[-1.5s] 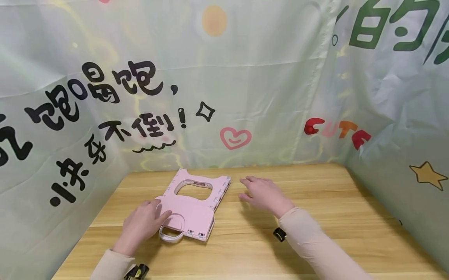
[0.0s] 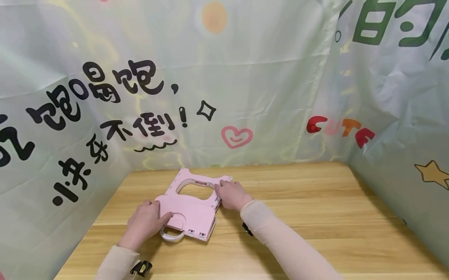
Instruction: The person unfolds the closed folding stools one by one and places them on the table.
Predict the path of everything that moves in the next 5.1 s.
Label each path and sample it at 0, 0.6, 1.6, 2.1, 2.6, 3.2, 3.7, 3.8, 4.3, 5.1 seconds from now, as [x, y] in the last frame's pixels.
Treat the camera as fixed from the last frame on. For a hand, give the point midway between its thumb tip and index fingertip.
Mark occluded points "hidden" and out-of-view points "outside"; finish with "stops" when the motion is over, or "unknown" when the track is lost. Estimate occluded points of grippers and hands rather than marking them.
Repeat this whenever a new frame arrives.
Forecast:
pink folding stool: [194, 203] [199, 204] [210, 209] [219, 212] [228, 215] [233, 217] [236, 220] stops
left hand: [167, 212] [171, 211] [188, 211] [198, 208] [208, 204] [215, 201] [219, 200] [219, 200] [220, 200] [196, 217]
right hand: [221, 193] [228, 198] [248, 208] [259, 214] [270, 221] [276, 232] [276, 244] [276, 245] [274, 250] [276, 244]

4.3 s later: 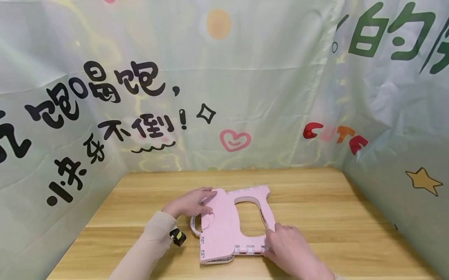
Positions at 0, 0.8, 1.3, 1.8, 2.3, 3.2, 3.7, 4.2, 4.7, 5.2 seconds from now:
pink folding stool: [234, 223] [233, 223] [233, 224] [233, 223] [231, 219] [224, 208] [223, 203] [226, 200] [227, 198] [229, 196]
left hand: [218, 203] [194, 219] [199, 231] [200, 231] [200, 224] [199, 206] [199, 197] [205, 188] [212, 182] [221, 179]
right hand: [272, 252] [274, 246] [268, 250] [267, 251] [263, 249] [251, 239] [248, 235] [243, 235] [241, 235] [237, 235]

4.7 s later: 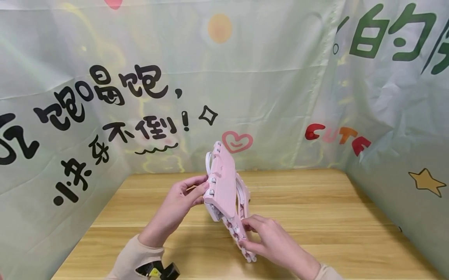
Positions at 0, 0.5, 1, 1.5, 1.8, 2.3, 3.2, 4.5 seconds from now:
pink folding stool: [228, 198] [230, 197] [234, 196] [234, 196] [234, 196] [234, 197] [235, 197] [239, 200]
left hand: [214, 183] [222, 180] [232, 186] [230, 217] [235, 222] [240, 226] [235, 227] [226, 227]
right hand: [242, 235] [238, 236] [239, 236] [238, 239] [236, 240] [237, 241] [245, 239] [263, 236]

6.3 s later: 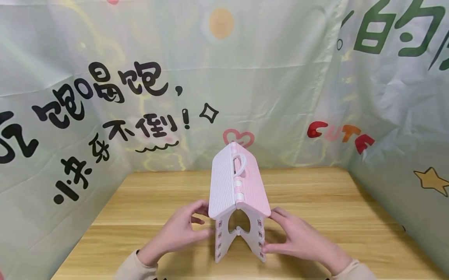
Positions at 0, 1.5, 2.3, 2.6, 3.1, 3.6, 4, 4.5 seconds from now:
left hand: [218, 221] [228, 177] [229, 178] [229, 178] [229, 179] [230, 180] [231, 181] [232, 185]
right hand: [264, 232] [253, 180] [254, 181] [254, 181] [256, 182] [257, 182] stops

